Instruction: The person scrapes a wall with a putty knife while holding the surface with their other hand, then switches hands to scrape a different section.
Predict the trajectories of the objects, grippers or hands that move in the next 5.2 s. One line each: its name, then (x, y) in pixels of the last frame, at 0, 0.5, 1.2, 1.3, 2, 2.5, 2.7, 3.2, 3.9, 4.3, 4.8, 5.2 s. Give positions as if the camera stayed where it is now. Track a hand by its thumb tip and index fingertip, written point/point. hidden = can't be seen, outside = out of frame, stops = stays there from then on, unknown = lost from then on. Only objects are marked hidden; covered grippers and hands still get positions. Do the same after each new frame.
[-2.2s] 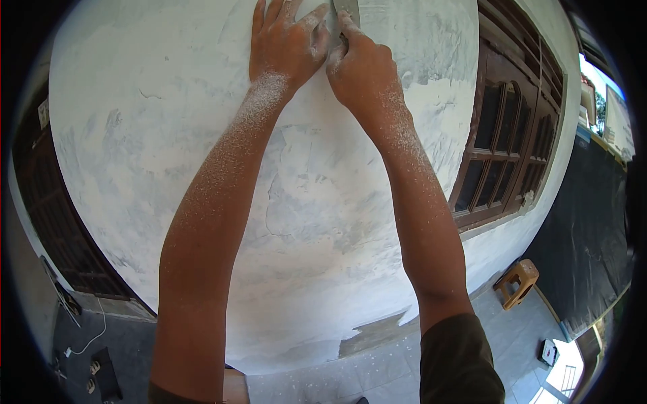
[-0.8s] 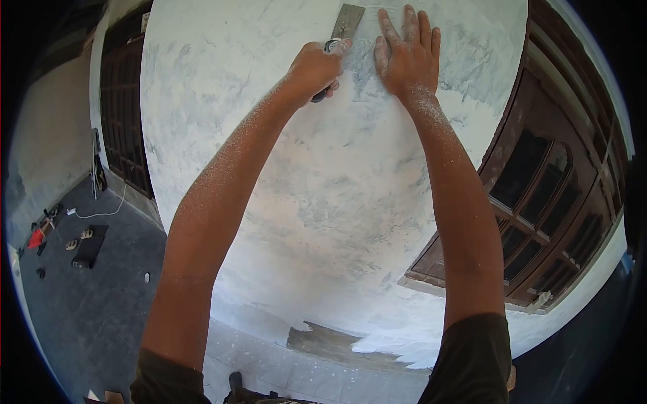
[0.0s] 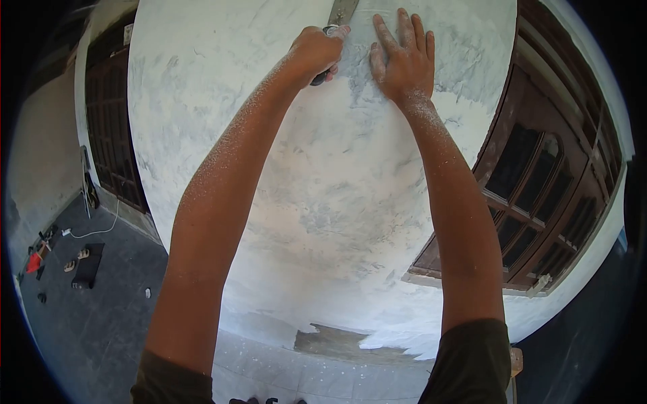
putty knife with black handle: (335, 28) (334, 50) (335, 49) (331, 54) (331, 65) (338, 22) (335, 56) (343, 5) (340, 19) (335, 34) (333, 75) (325, 88)
left hand: (347, 32)/(333, 59) (347, 52)/(332, 75) (347, 52)/(333, 72) (345, 53)/(329, 75) (343, 67)/(328, 87) (351, 26)/(341, 51) (349, 57)/(333, 77) (359, 8)/(345, 32) (352, 31)/(337, 53) (350, 39)/(335, 59) (345, 77)/(334, 97) (338, 89)/(326, 107)

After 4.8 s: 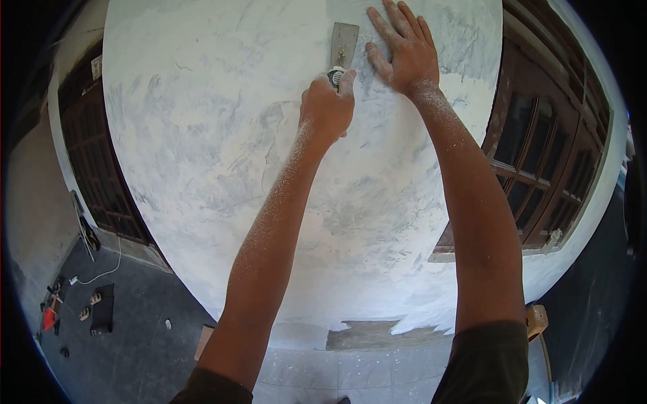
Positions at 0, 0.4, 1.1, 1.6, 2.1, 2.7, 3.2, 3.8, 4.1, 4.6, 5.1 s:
putty knife with black handle: (338, 70) (332, 84) (328, 84) (333, 31) (337, 40) (340, 19) (340, 50) (337, 9) (335, 19) (335, 13) (335, 47)
left hand: (352, 70)/(341, 92) (347, 84)/(335, 104) (342, 87)/(331, 108) (347, 32)/(338, 63) (349, 41)/(341, 71) (358, 23)/(346, 52) (353, 53)/(345, 85) (352, 11)/(344, 43) (352, 22)/(340, 51) (346, 15)/(341, 46) (352, 43)/(341, 71)

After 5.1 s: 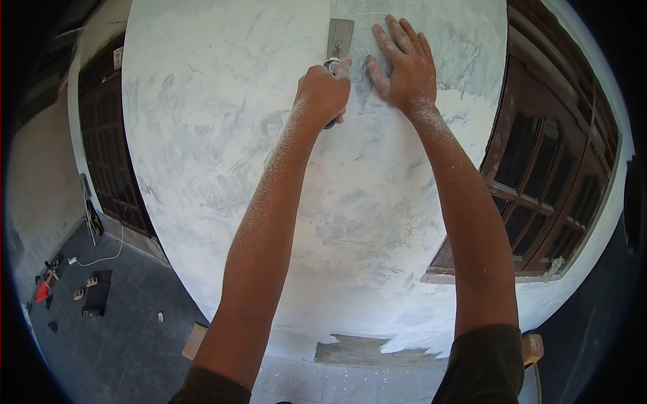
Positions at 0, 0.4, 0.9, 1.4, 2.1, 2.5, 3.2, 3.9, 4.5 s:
putty knife with black handle: (335, 61) (336, 50) (334, 34) (338, 60) (337, 82) (344, 67) (340, 58) (342, 58) (340, 34)
left hand: (351, 57)/(340, 84) (348, 50)/(340, 81) (347, 39)/(337, 68) (350, 61)/(339, 88) (352, 77)/(341, 107) (359, 71)/(346, 97) (359, 53)/(343, 78) (357, 60)/(344, 89) (353, 36)/(344, 66)

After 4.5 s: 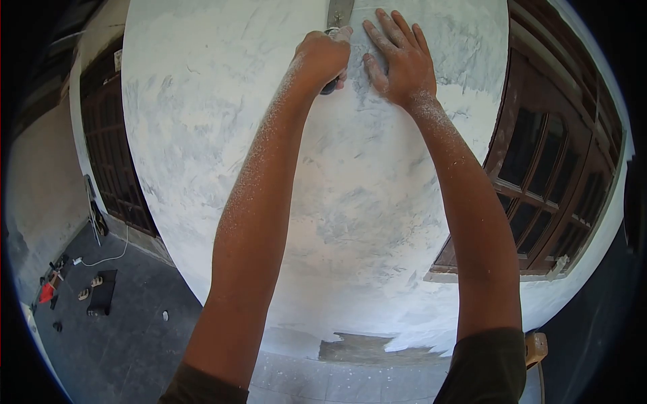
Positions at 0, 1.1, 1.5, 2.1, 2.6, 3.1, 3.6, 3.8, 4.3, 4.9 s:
putty knife with black handle: (336, 29) (335, 43) (336, 54) (331, 30) (335, 8) (333, 8) (333, 23) (335, 9) (332, 32) (331, 16)
left hand: (349, 32)/(342, 62) (346, 42)/(341, 75) (354, 51)/(341, 77) (345, 31)/(340, 63) (354, 8)/(343, 33) (347, 10)/(341, 35) (350, 23)/(340, 48) (352, 7)/(343, 34) (348, 31)/(339, 57) (351, 8)/(340, 35)

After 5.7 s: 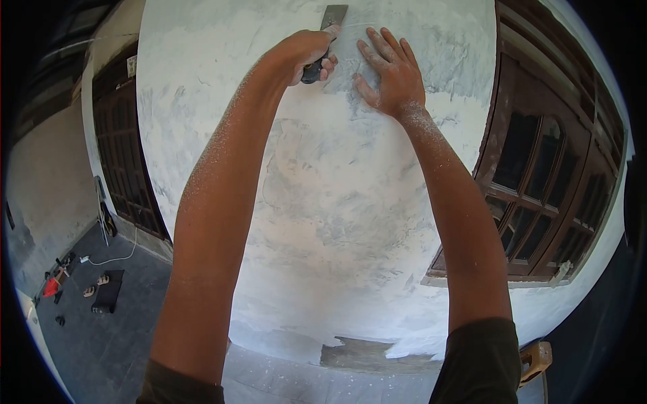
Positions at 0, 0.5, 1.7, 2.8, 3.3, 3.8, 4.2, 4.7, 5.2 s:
putty knife with black handle: (326, 35) (328, 27) (332, 23) (328, 18) (329, 31) (331, 26) (331, 24) (327, 26) (323, 94)
left hand: (342, 26)/(336, 46) (344, 23)/(337, 47) (344, 22)/(339, 46) (340, 16)/(337, 41) (346, 28)/(338, 52) (346, 23)/(342, 47) (347, 21)/(342, 46) (342, 24)/(337, 47) (337, 94)/(332, 118)

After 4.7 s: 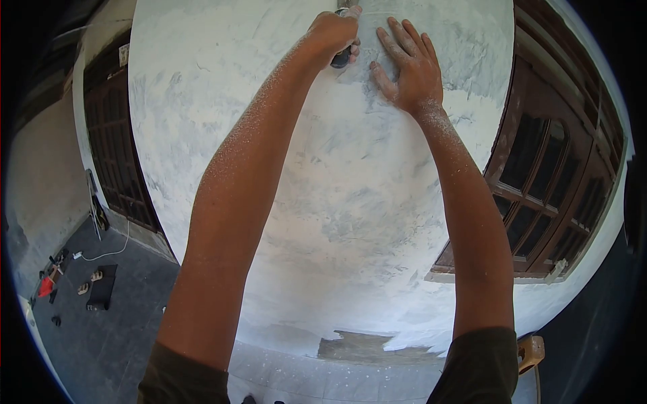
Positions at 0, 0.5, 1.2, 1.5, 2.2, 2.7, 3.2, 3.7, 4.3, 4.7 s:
putty knife with black handle: (346, 12) (339, 84) (343, 83) (340, 104) (337, 124) (330, 122) (327, 116) (324, 122) stops
left hand: (362, 11)/(354, 35) (354, 84)/(346, 109) (352, 83)/(356, 108) (346, 104)/(357, 125) (307, 81)/(311, 50) (312, 92)/(320, 62) (312, 94)/(321, 65) (312, 96)/(320, 66) stops
right hand: (377, 62)/(377, 28) (375, 63)/(386, 29) (346, 117)/(358, 78) (324, 146)/(350, 99) (325, 141)/(337, 117) (319, 141)/(329, 119) (316, 134)/(326, 112) (315, 137)/(323, 117) (315, 135)/(322, 115) (316, 140)/(323, 121)

